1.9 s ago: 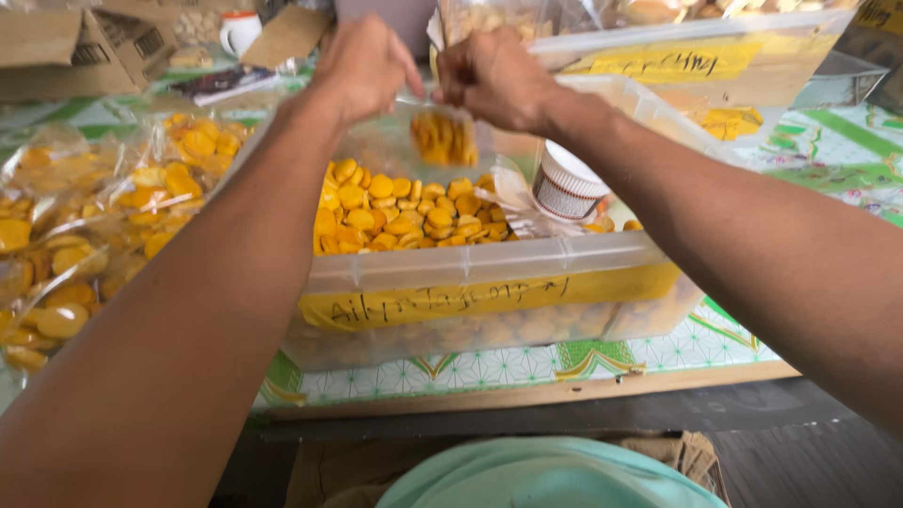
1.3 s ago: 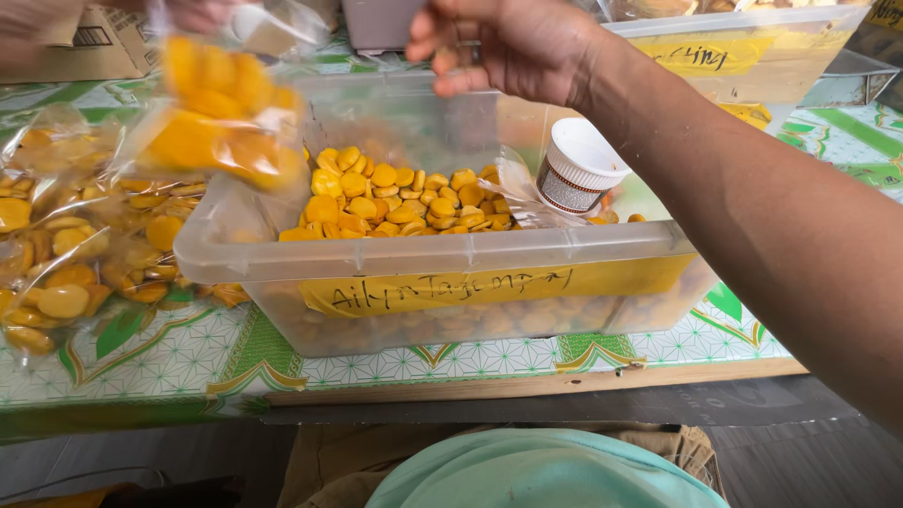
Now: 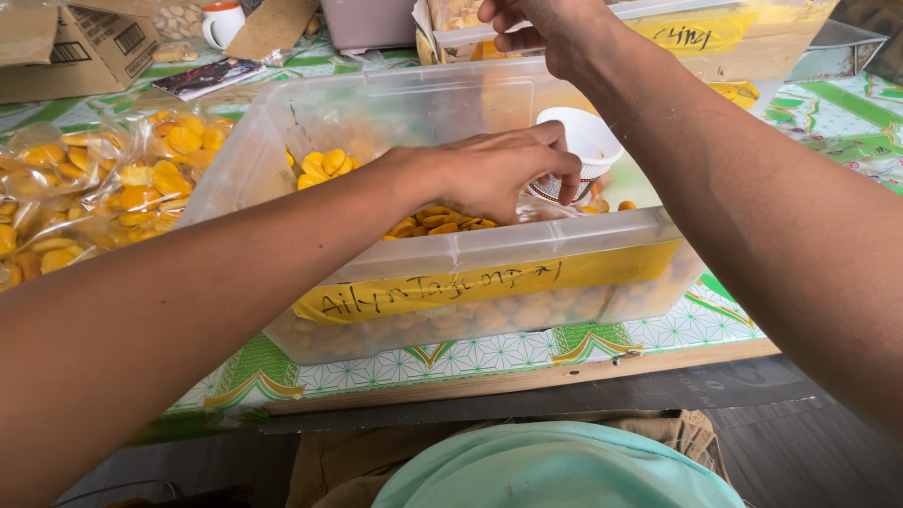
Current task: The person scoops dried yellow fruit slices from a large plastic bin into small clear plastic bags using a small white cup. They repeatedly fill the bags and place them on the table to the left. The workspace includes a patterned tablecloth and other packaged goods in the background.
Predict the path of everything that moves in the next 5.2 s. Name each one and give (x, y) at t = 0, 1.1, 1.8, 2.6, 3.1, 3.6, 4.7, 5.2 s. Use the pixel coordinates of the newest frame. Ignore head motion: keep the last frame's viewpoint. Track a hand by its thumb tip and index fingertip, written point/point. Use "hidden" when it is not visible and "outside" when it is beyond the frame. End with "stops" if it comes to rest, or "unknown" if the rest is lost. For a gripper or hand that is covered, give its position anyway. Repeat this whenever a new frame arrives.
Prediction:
clear plastic bag for yellow slices: (539, 206) (470, 115) (437, 78) (364, 109) (338, 145) (349, 145) (345, 118) (351, 120)
handful of yellow slices: hidden hidden hidden hidden (412, 225) (392, 104) (373, 212) (380, 183)
left hand: (544, 228)/(556, 202) (494, 76)/(472, 83) (405, 9)/(405, 74) (315, 31)/(319, 72) (303, 88)/(329, 95) (307, 81)/(324, 81) (321, 83)/(331, 66) (315, 76)/(334, 48)
right hand: outside/(494, 4) outside/(460, 17) outside/(431, 13) (410, 79)/(432, 81) (417, 259)/(404, 234) (380, 65)/(364, 118) (385, 246)/(369, 226) (361, 186)/(368, 186)

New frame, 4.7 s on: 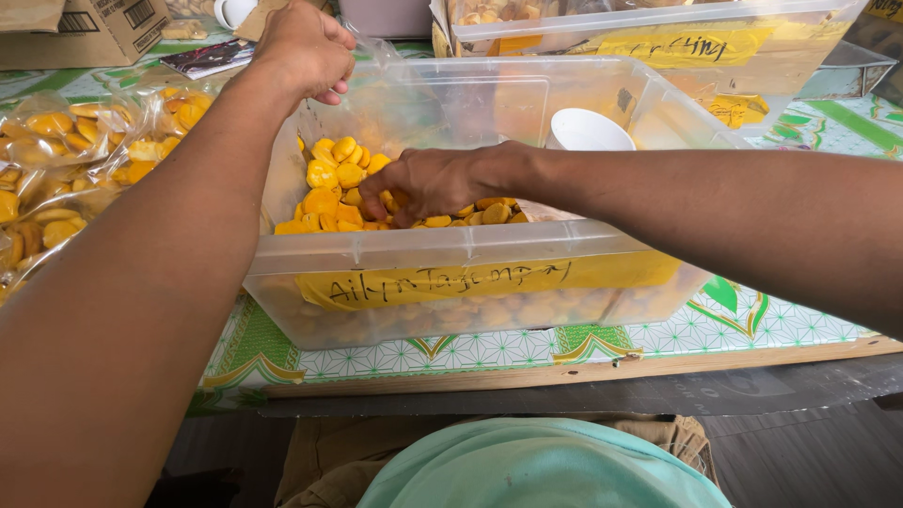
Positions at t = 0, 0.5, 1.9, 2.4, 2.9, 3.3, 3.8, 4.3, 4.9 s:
clear plastic bag for yellow slices: (364, 106) (369, 108) (428, 149) (399, 115) (390, 119) (390, 119) (403, 138) (403, 140) (418, 159)
handful of yellow slices: (388, 202) (397, 172) (432, 153) (410, 133) (409, 139) hidden hidden hidden hidden
handful of yellow slices: hidden hidden hidden hidden (453, 206) (437, 153) (446, 91) (451, 98) (455, 76)
left hand: (342, 69)/(352, 52) (336, 61)/(357, 33) (407, 113)/(417, 104) (365, 62)/(370, 58) (369, 67)/(377, 60) (368, 75)/(376, 64) (371, 80)/(382, 66) (374, 84)/(386, 68) (411, 124)/(420, 112)
right hand: (399, 237)/(383, 216) (379, 174)/(385, 175) (447, 15)/(451, 87) (445, 201)/(428, 168) (426, 228)/(424, 184) (414, 128)/(402, 155) (432, 58)/(394, 69) (427, 69)/(402, 89) (435, 51)/(416, 73)

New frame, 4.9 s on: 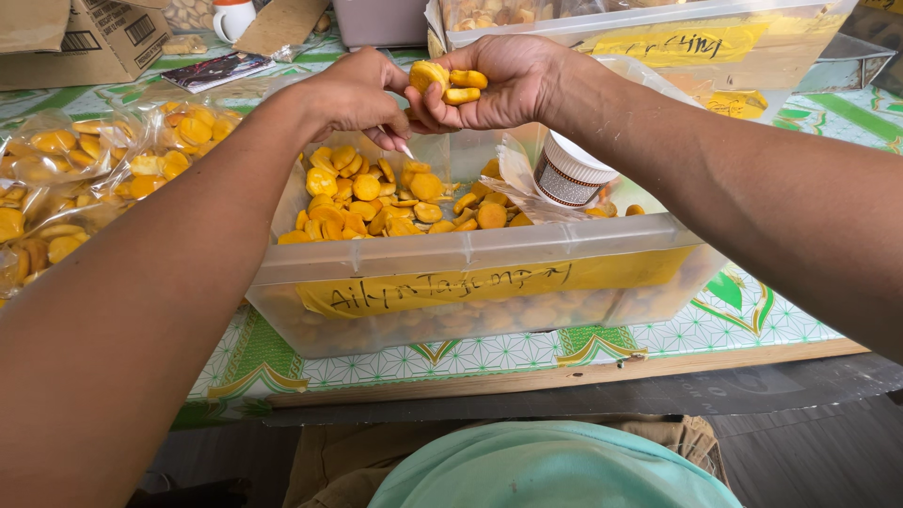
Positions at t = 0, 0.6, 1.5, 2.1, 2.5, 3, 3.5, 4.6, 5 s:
clear plastic bag for yellow slices: (413, 167) (421, 147) (413, 153) (418, 158) (425, 158) (447, 141) (371, 116) (81, 172) (75, 163)
handful of yellow slices: (447, 83) (421, 157) hidden hidden hidden hidden hidden hidden hidden
small white packet: hidden hidden hidden (574, 115) (473, 29) (435, 28) hidden hidden hidden
left hand: (405, 132)/(414, 120) (394, 103)/(408, 88) (394, 98)/(408, 92) (400, 103)/(420, 95) (412, 101)/(428, 90) (417, 74)/(425, 84) (370, 45)/(350, 41) (132, 106)/(127, 115) (450, 145)/(443, 146)
right hand: (426, 59)/(409, 81) (424, 64)/(415, 82) (580, 160)/(585, 155) (580, 120)/(576, 114) (482, 46)/(490, 50) (435, 79)/(454, 86) unknown

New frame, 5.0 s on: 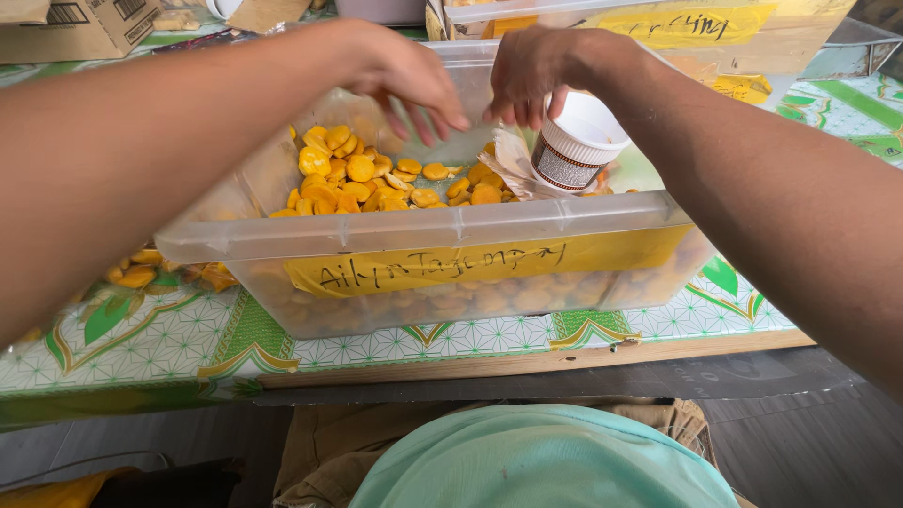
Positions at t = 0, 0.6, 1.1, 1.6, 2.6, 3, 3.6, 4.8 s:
clear plastic bag for yellow slices: (64, 139) (53, 124) stops
clear plastic bag for yellow slices: hidden (480, 113) (454, 43) (447, 62) (445, 23) (442, 61) (401, 33) (378, 83)
left hand: (449, 121)/(442, 123) (477, 85)/(464, 75) (417, 33)/(413, 28) (446, 20)/(436, 18) outside outside/(431, 48) outside (355, 14)/(376, 23)
right hand: (489, 122)/(514, 123) (466, 47)/(478, 62) outside/(499, 4) (467, 41)/(466, 42) outside outside outside (371, 212)/(358, 171)

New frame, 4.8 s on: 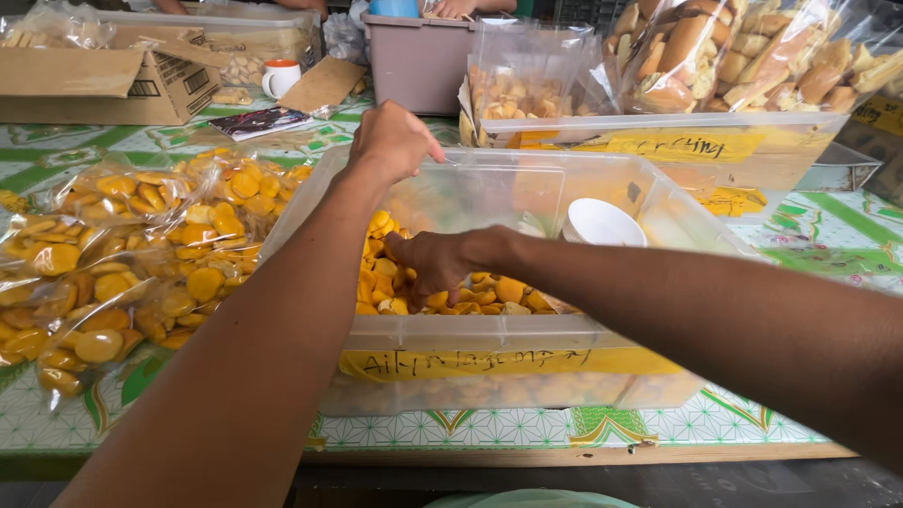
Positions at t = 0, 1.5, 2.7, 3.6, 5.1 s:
clear plastic bag for yellow slices: (430, 198) (421, 197) (427, 234) (442, 227) (439, 218)
handful of yellow slices: (426, 286) (431, 273) (450, 210) (471, 181) (439, 233)
left hand: (418, 145)/(435, 152) (414, 156)/(429, 163) (418, 176)/(424, 174) (431, 185)/(427, 185) (417, 170)/(435, 158)
right hand: (414, 308)/(403, 268) (385, 276)/(410, 283) (431, 208)/(430, 221) (462, 166)/(444, 186) (443, 185)/(440, 177)

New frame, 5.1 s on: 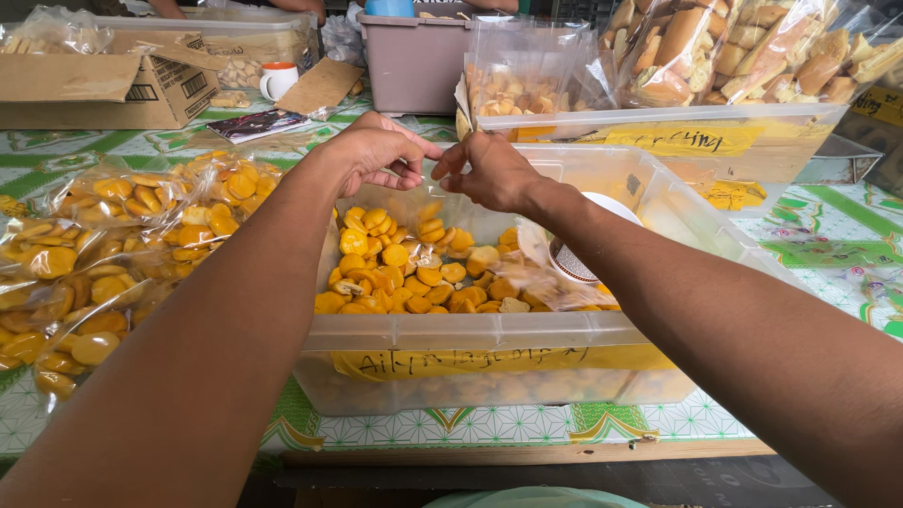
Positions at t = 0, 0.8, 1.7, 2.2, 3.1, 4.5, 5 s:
clear plastic bag for yellow slices: (437, 214) (419, 205) (420, 207) (426, 211) (439, 217) (429, 211) (427, 225)
handful of yellow slices: hidden (460, 253) (451, 266) (458, 292) (463, 163) (429, 225) hidden
left hand: (415, 167)/(433, 154) (408, 168)/(424, 155) (409, 173)/(429, 158) (409, 173)/(425, 169) (433, 178)/(452, 167) (422, 177)/(420, 177) (408, 169)/(424, 178)
right hand: (441, 182)/(439, 174) (439, 262)/(441, 267) (430, 284)/(437, 280) (438, 316)/(424, 309) (459, 151)/(437, 165) (460, 194)/(456, 196) (570, 245)/(575, 241)

